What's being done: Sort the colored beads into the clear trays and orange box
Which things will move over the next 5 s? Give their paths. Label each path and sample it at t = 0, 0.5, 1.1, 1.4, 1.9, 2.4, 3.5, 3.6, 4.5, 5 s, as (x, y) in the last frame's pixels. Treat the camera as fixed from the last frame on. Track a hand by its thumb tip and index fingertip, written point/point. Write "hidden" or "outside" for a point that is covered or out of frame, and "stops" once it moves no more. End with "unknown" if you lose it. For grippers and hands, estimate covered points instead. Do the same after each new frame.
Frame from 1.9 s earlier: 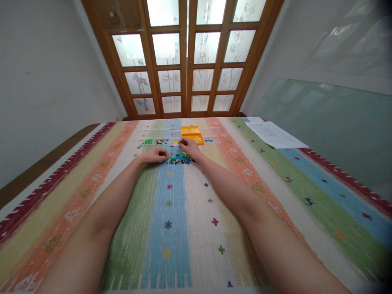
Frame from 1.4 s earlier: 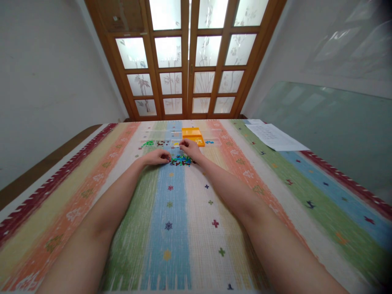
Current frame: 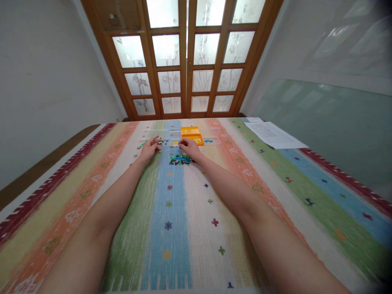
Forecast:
small green bead: hidden hidden (171, 156) (167, 149) (156, 143) (146, 140) hidden hidden hidden hidden
small brown bead: hidden hidden hidden hidden hidden hidden (172, 158) (172, 157) (165, 144) (165, 144)
left hand: (160, 145)/(160, 137) (167, 152)/(169, 151) (171, 159)/(173, 158) (167, 153)/(167, 152) (158, 145)/(158, 144) (147, 142)/(147, 137) (173, 163)/(173, 161) (173, 161)/(172, 160) (165, 146)/(166, 146) (165, 148)/(166, 146)

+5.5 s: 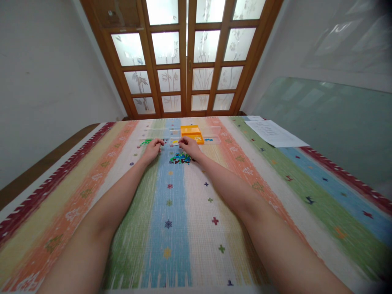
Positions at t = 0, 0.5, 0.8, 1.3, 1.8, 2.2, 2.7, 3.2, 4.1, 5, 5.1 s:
small blue bead: hidden hidden hidden (176, 156) (183, 143) (208, 133) hidden hidden hidden hidden hidden
left hand: (161, 146)/(164, 145) (161, 144)/(161, 136) (163, 145)/(165, 140) (163, 146)/(166, 141) (166, 148)/(169, 144) (168, 152)/(173, 148) (178, 158)/(181, 153) (183, 162)/(186, 155) (182, 160)/(185, 154) (180, 159)/(183, 159) (180, 158)/(183, 159)
right hand: (181, 144)/(179, 144) (181, 150)/(178, 149) (180, 153)/(176, 152) (178, 158)/(178, 157) (184, 144)/(183, 144) (211, 132)/(209, 132) (198, 137)/(195, 136) (199, 150)/(194, 151) (196, 151)/(195, 152) (198, 142)/(197, 136) (199, 142)/(197, 137)

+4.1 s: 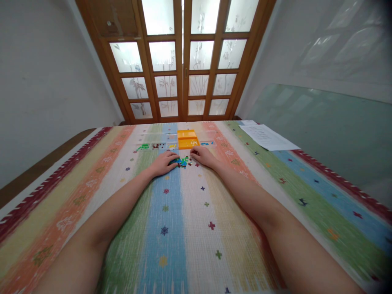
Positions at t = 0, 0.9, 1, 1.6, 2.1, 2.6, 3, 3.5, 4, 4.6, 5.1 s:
small blue bead: hidden hidden hidden hidden (179, 160) (202, 142) hidden hidden hidden hidden hidden
small green bead: hidden hidden hidden hidden hidden hidden (176, 163) (176, 160) (151, 145) (140, 144) hidden
left hand: (178, 164)/(182, 158) (176, 163)/(179, 163) (176, 163)/(179, 163) (176, 162)/(177, 163) (176, 161)/(177, 161) (176, 162)/(177, 163) (176, 166)/(177, 166) (175, 162)/(176, 162) (152, 146)/(151, 146) (141, 143)/(139, 144) (154, 148)/(154, 148)
right hand: (192, 155)/(191, 156) (194, 146)/(193, 140) (195, 146)/(193, 141) (183, 161)/(179, 162) (181, 164)/(177, 165) (203, 142)/(201, 142) (202, 144)/(198, 144) (196, 147)/(193, 147) stops

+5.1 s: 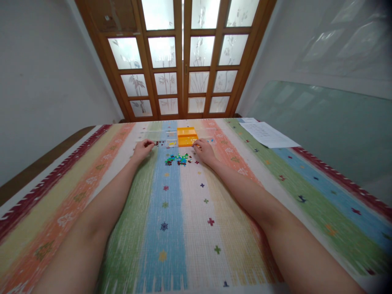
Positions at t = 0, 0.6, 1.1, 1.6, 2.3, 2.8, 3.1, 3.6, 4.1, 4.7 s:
small brown bead: hidden hidden (172, 160) (171, 160) (156, 144) (154, 144) hidden hidden hidden hidden
left hand: (154, 146)/(154, 145) (170, 162)/(171, 162) (173, 162)/(172, 164) (171, 163)/(173, 164) (157, 145)/(156, 145) (155, 143)/(154, 143) (157, 144)/(158, 140) (169, 154)/(172, 154) (170, 157)/(173, 158) (168, 152)/(168, 153)

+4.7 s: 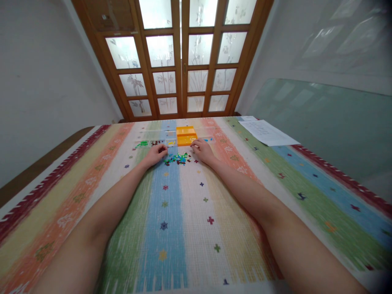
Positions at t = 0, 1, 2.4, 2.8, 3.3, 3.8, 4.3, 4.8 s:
small brown bead: (167, 150) (155, 143) hidden hidden hidden hidden hidden hidden
small dark red bead: hidden hidden hidden hidden (188, 154) (190, 150) (192, 147) (195, 144)
left hand: (167, 152)/(167, 153) (156, 143)/(154, 143) (168, 155)/(171, 154) (170, 155)/(174, 152) (173, 154)/(176, 152) (169, 150)/(172, 148) (161, 149)/(164, 145) (165, 152)/(168, 148)
right hand: (194, 147)/(191, 148) (194, 147)/(191, 148) (194, 149)/(190, 151) (192, 154)/(188, 155) (189, 154)/(188, 155) (191, 151)/(190, 153) (193, 148)/(192, 149) (196, 144)/(195, 143)

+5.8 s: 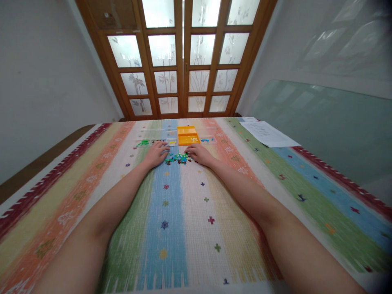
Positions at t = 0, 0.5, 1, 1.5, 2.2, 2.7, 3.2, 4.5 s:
small dark red bead: hidden hidden (189, 152) (189, 151) (194, 144) hidden hidden hidden
left hand: (167, 152)/(171, 151) (167, 152)/(170, 151) (169, 153)/(172, 152) (183, 162)/(187, 155) (182, 159)/(186, 159) (181, 157)/(185, 158) stops
right hand: (190, 154)/(184, 154) (190, 153)/(187, 152) (190, 153)/(189, 153) (190, 152)/(190, 153) (195, 146)/(194, 145) (195, 142)/(194, 137) (195, 144)/(193, 143) (195, 143)/(193, 144)

